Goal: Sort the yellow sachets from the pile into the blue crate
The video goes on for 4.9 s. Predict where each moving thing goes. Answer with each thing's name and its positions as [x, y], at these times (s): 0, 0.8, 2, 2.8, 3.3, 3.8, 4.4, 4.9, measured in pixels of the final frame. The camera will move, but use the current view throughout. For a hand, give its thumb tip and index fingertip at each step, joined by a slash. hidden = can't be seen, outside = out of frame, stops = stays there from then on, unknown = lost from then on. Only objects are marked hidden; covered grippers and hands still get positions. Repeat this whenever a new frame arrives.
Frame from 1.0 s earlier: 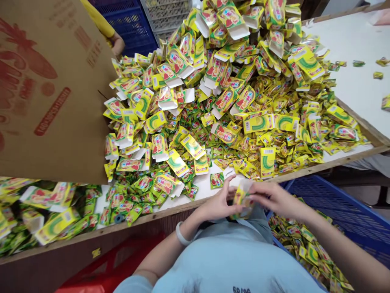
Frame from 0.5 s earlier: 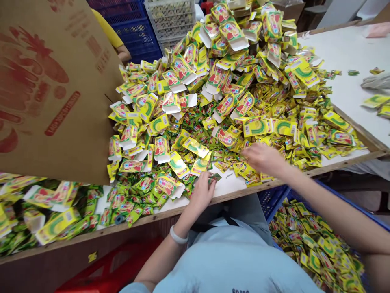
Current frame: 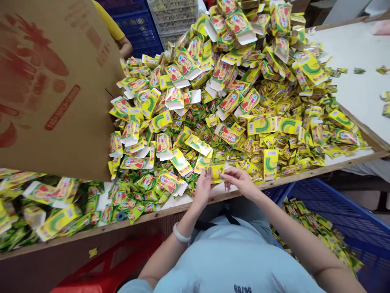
small yellow carton: [270, 164] [284, 168] [253, 195] outside stops
small yellow carton: [199, 145] [199, 145] [199, 145] [199, 145] [199, 145] [203, 146] [231, 181] [243, 187]
bunch of yellow and green sachets: [216, 173] [316, 172] hidden hidden hidden hidden hidden hidden
bunch of yellow and green sachets: hidden hidden hidden [238, 165] [233, 170] [255, 172] [233, 174] hidden
left hand: [211, 170]/[214, 169] [272, 165]/[280, 168] [258, 212]/[253, 177] [220, 163]/[225, 165] [232, 173]/[234, 174] [202, 148]/[209, 144] [238, 192]/[236, 163] [246, 209]/[245, 178]
right hand: [227, 173]/[225, 175] [314, 174]/[311, 173] [254, 200]/[251, 207] [252, 166]/[245, 164] [235, 175]/[232, 163] [256, 174]/[257, 176] [237, 178]/[233, 184] [243, 203]/[241, 208]

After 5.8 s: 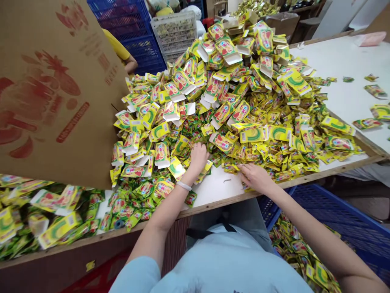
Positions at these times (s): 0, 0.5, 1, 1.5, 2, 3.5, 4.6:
small yellow carton: [204, 169] [204, 169] [204, 169] [203, 172] [209, 178] [333, 116] [380, 89]
small yellow carton: [221, 142] [221, 142] [221, 142] [221, 142] [221, 142] [221, 142] [208, 155]
bunch of yellow and green sachets: hidden [215, 162] [222, 171] [230, 183] [217, 193] hidden hidden
left hand: [207, 152]/[207, 150] [202, 160]/[205, 163] [222, 179]/[221, 173] [203, 170]/[199, 158] [213, 181]/[219, 176] [210, 171]/[210, 162] [231, 154]/[227, 152]
right hand: [241, 173]/[237, 168] [222, 165]/[223, 167] [224, 178]/[223, 167] [232, 191]/[229, 190] [219, 193]/[216, 191] [331, 120]/[328, 121] [254, 178]/[261, 177]

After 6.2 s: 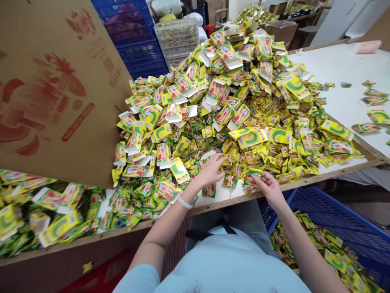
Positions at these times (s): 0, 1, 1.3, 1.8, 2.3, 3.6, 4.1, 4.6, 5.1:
small yellow carton: [210, 159] [204, 166] [212, 182] [219, 185] [219, 192] hidden hidden hidden hidden
bunch of yellow and green sachets: [253, 177] [244, 167] [220, 167] [222, 175] hidden hidden hidden hidden hidden
bunch of yellow and green sachets: hidden hidden hidden hidden hidden [223, 172] [232, 179] [249, 181] [241, 181]
left hand: [222, 172]/[228, 161] [213, 167]/[215, 168] [227, 186]/[224, 175] [225, 195]/[224, 173] [227, 206]/[234, 182] [219, 171]/[220, 165] [230, 180]/[230, 178] [215, 162]/[219, 157] [194, 150]/[195, 147]
right hand: [253, 179]/[258, 180] [243, 170]/[244, 168] [221, 171]/[219, 169] [228, 181]/[222, 181] [229, 190]/[229, 200] [231, 175]/[232, 174] [234, 187]/[235, 172] [246, 185]/[248, 182] [238, 186]/[237, 183]

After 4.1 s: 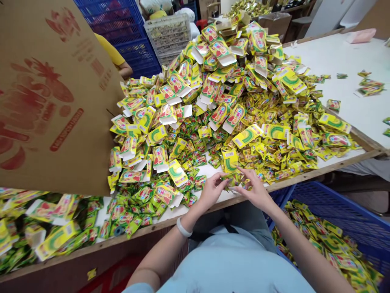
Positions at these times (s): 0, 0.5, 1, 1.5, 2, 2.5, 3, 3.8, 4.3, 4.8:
small yellow carton: hidden hidden [197, 147] [218, 184] [223, 189] [229, 200] [283, 144] [386, 136] stops
small yellow carton: [230, 160] [230, 160] [230, 160] [230, 160] [230, 160] [230, 160] [230, 160] [230, 160] [230, 160] [234, 181]
bunch of yellow and green sachets: [232, 179] [249, 180] [241, 180] [225, 201] [230, 170] hidden hidden hidden hidden hidden
bunch of yellow and green sachets: hidden hidden hidden hidden hidden hidden hidden [228, 179] [228, 185] [260, 184]
left hand: [230, 180]/[230, 178] [214, 162]/[217, 157] [191, 152]/[192, 148] [212, 171]/[226, 173] [236, 203]/[230, 195] [239, 218]/[235, 204] [234, 188]/[234, 172] [218, 175]/[217, 170] [227, 181]/[228, 181] [230, 182]/[242, 184]
right hand: [234, 187]/[235, 172] [246, 184]/[248, 181] [238, 186]/[237, 182] [233, 202]/[225, 204] [232, 176]/[232, 176] [241, 197]/[239, 202] [297, 151]/[295, 147] [240, 178]/[244, 181] [229, 192]/[235, 180] [261, 184]/[258, 186]

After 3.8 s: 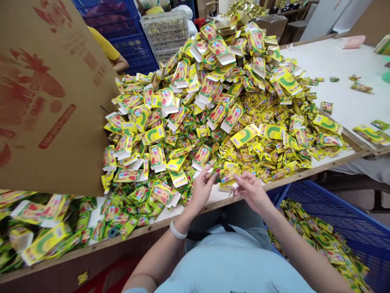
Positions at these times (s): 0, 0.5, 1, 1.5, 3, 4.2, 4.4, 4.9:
small yellow carton: [230, 170] [230, 170] [236, 183] [209, 163] [224, 193] hidden hidden hidden
bunch of yellow and green sachets: [226, 178] [226, 184] [258, 183] [247, 163] hidden hidden hidden hidden
bunch of yellow and green sachets: hidden hidden hidden hidden hidden [223, 171] [223, 172] [250, 171]
left hand: [216, 174]/[215, 170] [226, 180]/[226, 180] [228, 182]/[240, 183] [215, 168]/[213, 161] [233, 204]/[231, 183] [214, 170]/[214, 172] [216, 167]/[219, 174] [240, 154]/[241, 149]
right hand: [238, 177]/[242, 180] [227, 191]/[233, 179] [259, 183]/[256, 185] [246, 168]/[248, 169] [235, 188]/[231, 188] [230, 169]/[232, 168] [223, 174]/[228, 178] [246, 172]/[249, 176]

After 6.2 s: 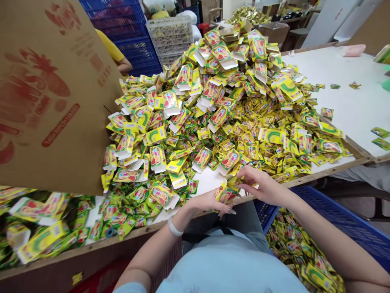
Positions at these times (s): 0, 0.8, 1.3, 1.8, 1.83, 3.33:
small yellow carton: [225, 193] [237, 197] [358, 118] stops
small yellow carton: [229, 161] [229, 161] [229, 161] [229, 161] [229, 161] [223, 174]
bunch of yellow and green sachets: hidden hidden hidden [229, 175] [226, 178] [253, 169]
left hand: [235, 214]/[228, 204] [241, 219]/[242, 200] [194, 195]/[196, 182] [202, 174]/[205, 173] [205, 174]/[207, 174] [229, 186]/[229, 183]
right hand: [240, 183]/[236, 180] [249, 194]/[248, 197] [234, 177]/[240, 174] [233, 176]/[237, 179] [231, 178]/[234, 180] [251, 173]/[250, 168]

